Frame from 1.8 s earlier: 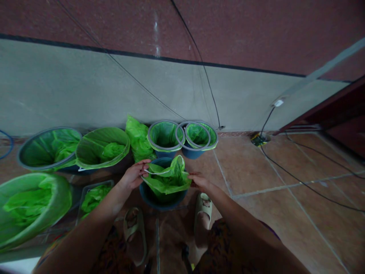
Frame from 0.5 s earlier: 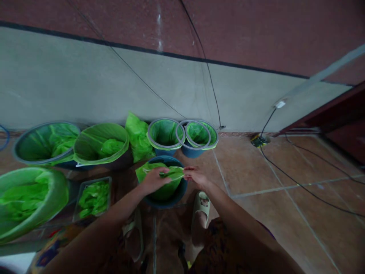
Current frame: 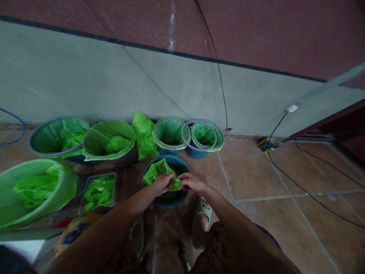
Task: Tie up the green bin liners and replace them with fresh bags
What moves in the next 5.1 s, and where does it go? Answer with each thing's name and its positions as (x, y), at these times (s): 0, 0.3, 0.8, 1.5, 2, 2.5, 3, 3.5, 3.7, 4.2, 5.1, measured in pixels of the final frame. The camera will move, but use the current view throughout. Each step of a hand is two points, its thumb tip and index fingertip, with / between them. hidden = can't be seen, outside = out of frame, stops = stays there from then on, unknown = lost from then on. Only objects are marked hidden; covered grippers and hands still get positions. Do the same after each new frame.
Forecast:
filled green drawstring bag: (160, 176) (160, 174) (162, 176) (168, 181) (170, 180) (170, 179) (167, 184) (169, 182) (170, 182) (168, 181) (172, 184)
left hand: (176, 174)/(173, 180) (177, 176)/(174, 178) (180, 177)/(179, 181) (167, 144)/(169, 142) (165, 146)/(166, 142) (172, 157)/(174, 162) (179, 158)/(179, 164) (183, 174)/(182, 178) (184, 167)/(180, 174) (180, 160)/(175, 168) (180, 160)/(188, 157)
right hand: (180, 184)/(178, 180) (179, 188)/(177, 184) (178, 179)/(180, 184) (193, 152)/(191, 156) (175, 155)/(174, 162) (185, 160)/(186, 158) (179, 171)/(181, 179) (180, 159)/(184, 169) (190, 146)/(182, 155) (182, 172)/(185, 177) (181, 162)/(178, 162)

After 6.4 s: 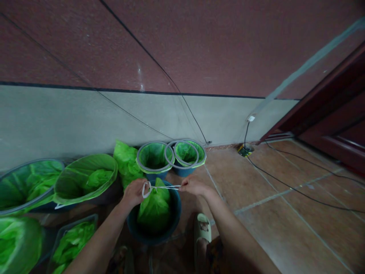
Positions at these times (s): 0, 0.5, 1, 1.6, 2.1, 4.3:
left hand: (149, 186)/(149, 191) (165, 184)/(163, 187) (170, 187)/(167, 196) (163, 184)/(161, 185) (162, 182)/(166, 181) (167, 204)/(166, 180)
right hand: (179, 190)/(182, 192) (173, 176)/(174, 183) (168, 183)/(162, 179) (164, 191)/(168, 196) (162, 180)/(161, 184) (164, 181)/(162, 189)

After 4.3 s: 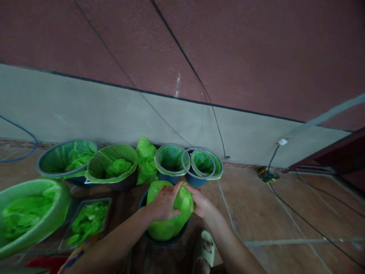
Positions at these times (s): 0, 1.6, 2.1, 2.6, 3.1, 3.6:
filled green drawstring bag: (169, 212) (171, 200) (141, 151) (109, 149) stops
dark bin with green liner folded over its rim: (113, 166) hidden hidden (105, 194) stops
right hand: (182, 184)/(178, 192) (179, 181)/(180, 180) (147, 140)/(147, 138) (140, 173)/(140, 168) (152, 205)/(152, 204) (152, 224)/(152, 222)

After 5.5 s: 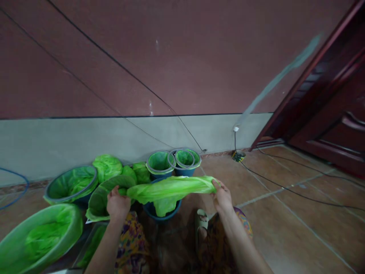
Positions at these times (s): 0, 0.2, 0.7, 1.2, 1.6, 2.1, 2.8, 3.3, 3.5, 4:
empty green bin liner: (168, 190) (174, 207) (179, 217) (186, 200) (187, 178) (209, 181) (218, 172) (227, 179) (228, 184) (260, 169)
left hand: (124, 195)/(120, 186) (155, 191)/(155, 190) (179, 208)/(185, 207) (162, 193)/(169, 191) (150, 185)/(154, 179) (174, 175)/(177, 168) (178, 175)/(182, 164) (180, 179)/(183, 177) (186, 181)/(183, 179) (185, 175)/(187, 171)
right hand: (212, 180)/(212, 180) (201, 193)/(201, 190) (195, 209)/(192, 208) (193, 191)/(192, 190) (224, 185)/(220, 177) (265, 188)/(257, 176) (269, 197)/(263, 192) (287, 198)/(290, 203) (285, 196)/(290, 203) (274, 192)/(279, 197)

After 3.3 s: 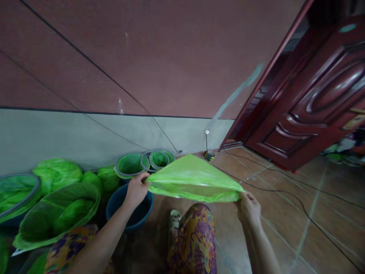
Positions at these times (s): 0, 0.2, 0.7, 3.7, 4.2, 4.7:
empty green bin liner: (193, 179) (193, 183) (218, 167) (208, 216) (196, 217) (203, 220)
left hand: (148, 183)/(151, 180) (153, 184)/(151, 183) (152, 178)/(156, 174) (161, 173)/(159, 174) (162, 176)/(163, 177) unknown
right hand: (238, 190)/(240, 194) (236, 189)/(240, 194) (227, 186)/(232, 190) outside outside (182, 270)/outside

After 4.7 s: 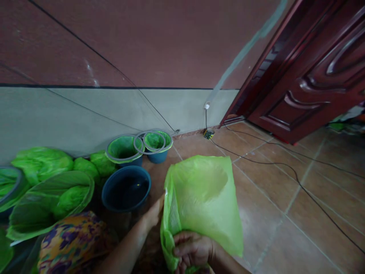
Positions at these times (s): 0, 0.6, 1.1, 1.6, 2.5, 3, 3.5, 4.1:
empty green bin liner: (201, 204) (199, 213) (173, 221) (169, 219) (146, 195) (130, 195) (130, 197) (127, 201)
right hand: (178, 256)/(171, 257) (202, 191)/(198, 186) unknown

